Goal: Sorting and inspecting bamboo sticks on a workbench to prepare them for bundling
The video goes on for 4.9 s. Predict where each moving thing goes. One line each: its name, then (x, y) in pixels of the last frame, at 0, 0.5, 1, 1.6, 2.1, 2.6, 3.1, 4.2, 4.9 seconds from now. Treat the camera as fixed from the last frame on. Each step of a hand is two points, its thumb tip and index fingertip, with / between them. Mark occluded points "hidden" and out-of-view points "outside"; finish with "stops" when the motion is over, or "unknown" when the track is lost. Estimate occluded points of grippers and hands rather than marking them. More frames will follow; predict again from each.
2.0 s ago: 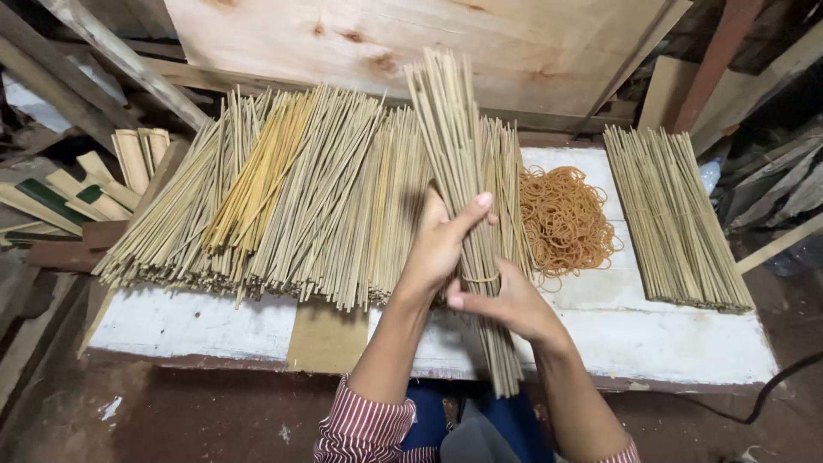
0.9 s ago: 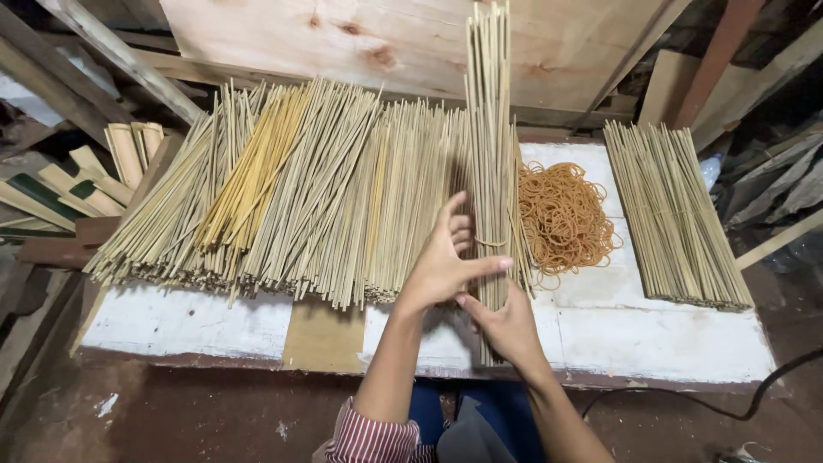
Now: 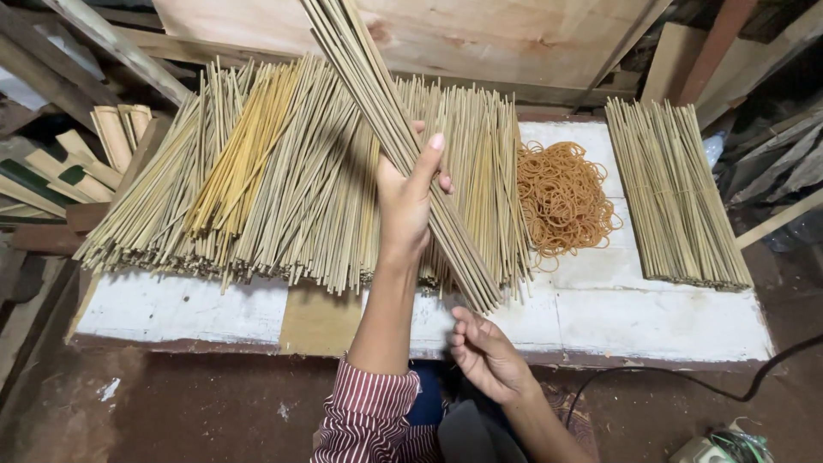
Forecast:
bundle of bamboo sticks: (406, 154) (407, 161) (469, 238) (477, 269) (431, 233) (449, 224) (489, 225) (653, 176) (644, 185)
left hand: (441, 142)/(425, 128) (444, 151)/(431, 137) (492, 258)/(483, 236) (505, 289)/(497, 273) (465, 242)/(453, 223) (487, 251)/(487, 230) (526, 228)/(518, 208) (676, 224)/(653, 197) (411, 226)/(409, 218)
right hand: (468, 329)/(455, 312) (493, 371)/(496, 365) (489, 320)/(491, 268) (512, 232)/(508, 233) (585, 309)/(502, 324) (472, 369)/(462, 339) (490, 357)/(497, 312) (671, 233)/(679, 213) (451, 266)/(451, 252)

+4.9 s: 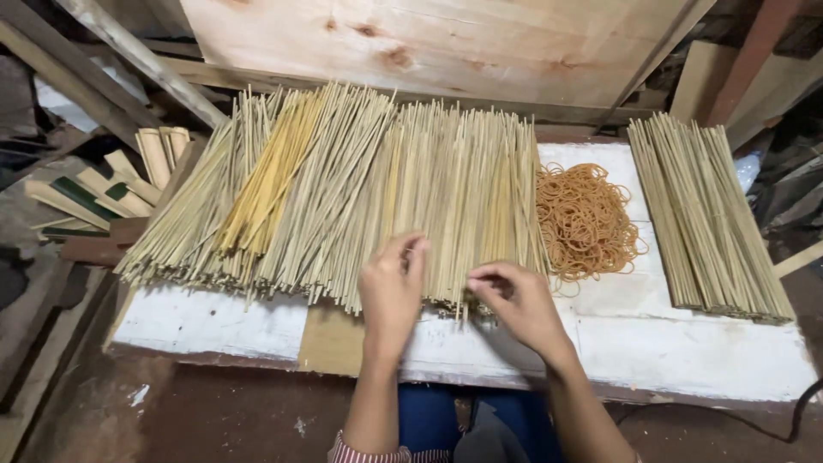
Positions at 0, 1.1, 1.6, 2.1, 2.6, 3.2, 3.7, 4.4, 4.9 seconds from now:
thin bamboo stick: hidden hidden (366, 194) (370, 178) (617, 213) (604, 276) stops
left hand: (426, 247)/(425, 240) (345, 249)/(339, 245) (344, 247)/(353, 246) (340, 212)/(343, 196) (596, 330)/(589, 281) (508, 282)/(511, 268) (314, 259)/(318, 253) (317, 250)/(314, 249) (349, 253)/(352, 247)
right hand: (465, 287)/(465, 273) (337, 226)/(334, 243) (350, 224)/(355, 224) (361, 207)/(364, 205) (600, 302)/(604, 288) (527, 283)/(531, 270) (318, 248)/(317, 240) (332, 243)/(342, 230) (349, 233)/(354, 224)

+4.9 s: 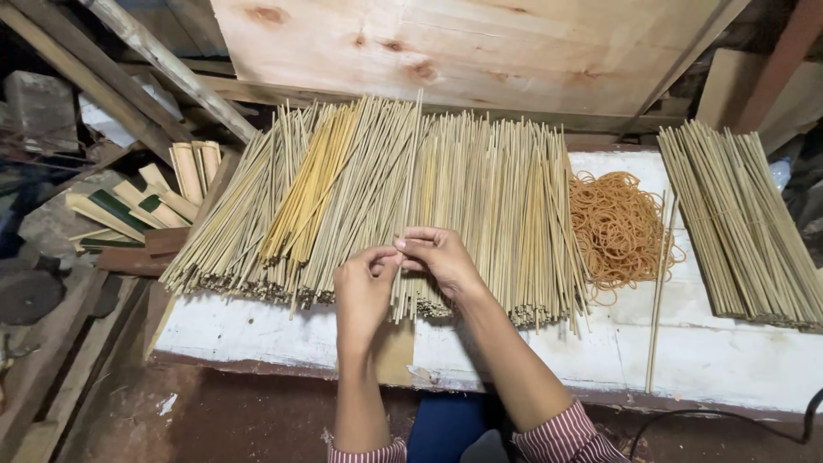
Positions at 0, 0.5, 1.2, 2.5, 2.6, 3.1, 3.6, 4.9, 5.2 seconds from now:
thin bamboo stick: (410, 199) (655, 237) (651, 289) stops
thin bamboo stick: hidden hidden hidden hidden hidden hidden (458, 166) (636, 274) (636, 274)
left hand: (399, 264)/(401, 258) (628, 354)/(625, 367) (548, 298)/(546, 290) (350, 264)/(345, 265) (349, 260)/(350, 261) (346, 259)/(345, 257) (462, 283)/(462, 267) (360, 270)/(344, 254) (346, 274)/(343, 269)
right hand: (397, 244)/(399, 236) (630, 326)/(641, 308) (569, 282)/(574, 272) (367, 248)/(361, 238) (366, 255)/(361, 244) (369, 253)/(366, 243) (457, 265)/(457, 248) (403, 277)/(397, 268) (355, 264)/(354, 264)

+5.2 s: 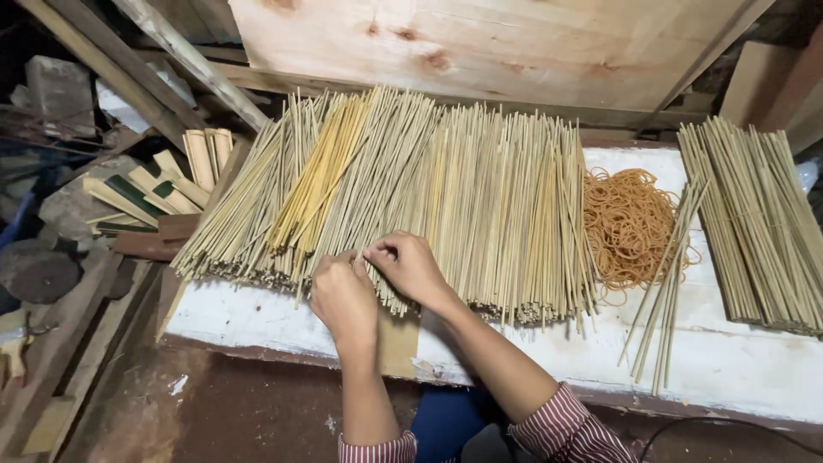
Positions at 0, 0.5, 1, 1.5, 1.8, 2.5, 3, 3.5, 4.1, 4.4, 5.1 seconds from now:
few thin bamboo sticks: hidden (420, 201) (521, 196) (670, 274) (656, 286) (656, 286) (656, 286) hidden hidden hidden hidden
thin bamboo stick: hidden hidden (410, 209) (410, 209) (410, 209) (410, 209) (410, 209) (404, 193) hidden hidden hidden
thin bamboo stick: hidden hidden hidden hidden hidden hidden (477, 193) (605, 218) (661, 277) hidden hidden
left hand: (359, 267)/(357, 262) (412, 277)/(409, 264) (498, 275)/(492, 250) (631, 364)/(635, 368) (579, 303)/(576, 293) (358, 259)/(356, 258) (480, 281)/(476, 277) (413, 217)/(406, 203) (478, 245)/(466, 242) (593, 326)/(584, 322) (355, 259)/(362, 253)
right hand: (369, 257)/(368, 257) (411, 259)/(406, 258) (497, 255)/(494, 246) (647, 331)/(655, 329) (597, 288)/(602, 275) (383, 236)/(382, 230) (468, 254)/(474, 242) (584, 280)/(598, 268) (631, 319)/(643, 312) (609, 297)/(622, 286) (376, 251)/(385, 236)

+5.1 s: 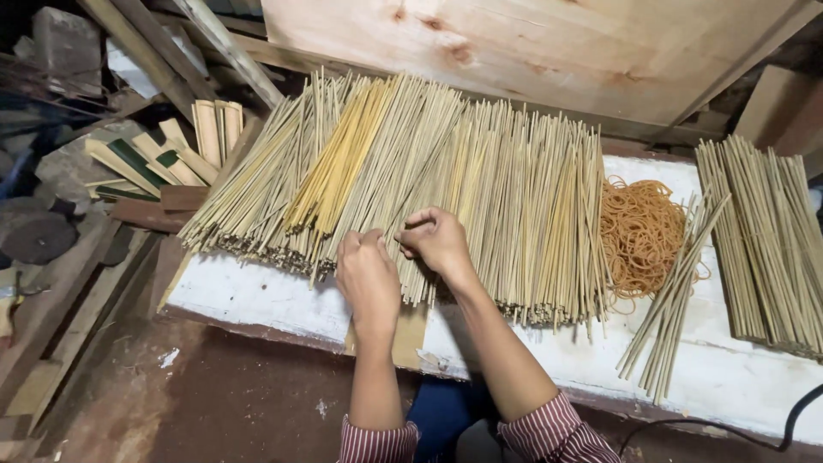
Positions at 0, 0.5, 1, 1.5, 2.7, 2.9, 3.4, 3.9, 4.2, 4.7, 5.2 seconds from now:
few thin bamboo sticks: hidden (546, 185) (687, 285) (683, 295) hidden hidden hidden hidden hidden hidden hidden
tan bamboo stick: hidden hidden hidden hidden (536, 214) (536, 214) (674, 278) (711, 314) stops
left hand: (378, 245)/(384, 239) (526, 301)/(526, 276) (659, 367)/(654, 343) (502, 290)/(503, 278) (516, 292)/(510, 278) (518, 293)/(518, 274) (672, 340)/(666, 319) (555, 283)/(557, 274) (503, 288)/(499, 273) (498, 291)/(496, 274) (643, 353)/(644, 321)
right hand: (399, 238)/(408, 224) (524, 270)/(535, 255) (649, 329)/(665, 326) (514, 278)/(526, 264) (522, 283)/(530, 271) (529, 279)/(533, 269) (655, 339)/(653, 313) (576, 302)/(586, 292) (517, 290)/(527, 274) (515, 279)/(511, 269) (627, 322)/(637, 316)

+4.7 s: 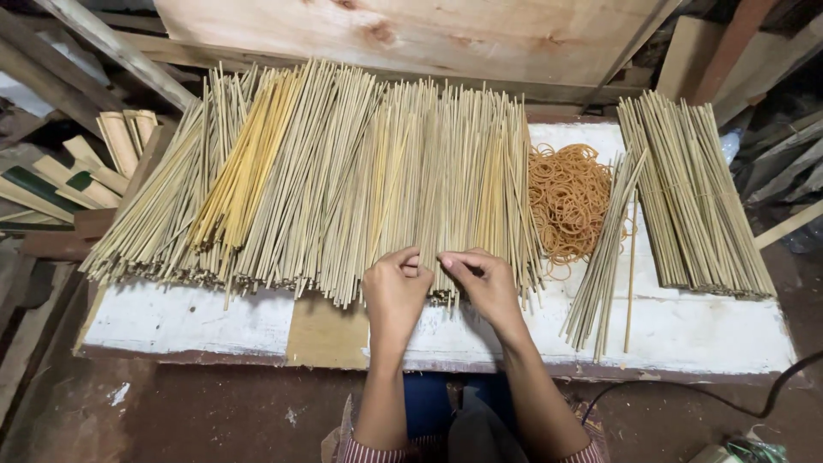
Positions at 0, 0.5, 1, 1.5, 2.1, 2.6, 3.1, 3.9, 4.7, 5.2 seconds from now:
few thin bamboo sticks: hidden (602, 206) (609, 243) hidden hidden hidden hidden hidden hidden hidden
pair of thin bamboo sticks: hidden hidden hidden hidden (450, 194) (559, 182) (611, 239) hidden hidden hidden
thin bamboo stick: hidden hidden hidden hidden hidden hidden hidden hidden (458, 190) (454, 165)
left hand: (425, 277)/(422, 259) (563, 319)/(563, 288) (558, 307)/(566, 286) (437, 267)/(445, 258) (439, 260)/(439, 255) (543, 291)/(538, 272) (556, 293)/(564, 284) (440, 260)/(437, 252) (438, 257)/(433, 255) (461, 291)/(453, 273)
right hand: (441, 262)/(436, 252) (554, 289)/(564, 281) (555, 281)/(560, 269) (451, 272)/(456, 245) (455, 270)/(462, 251) (525, 285)/(534, 255) (561, 285)/(569, 272) (458, 271)/(452, 256) (465, 256)/(473, 231) (454, 262)/(459, 246)

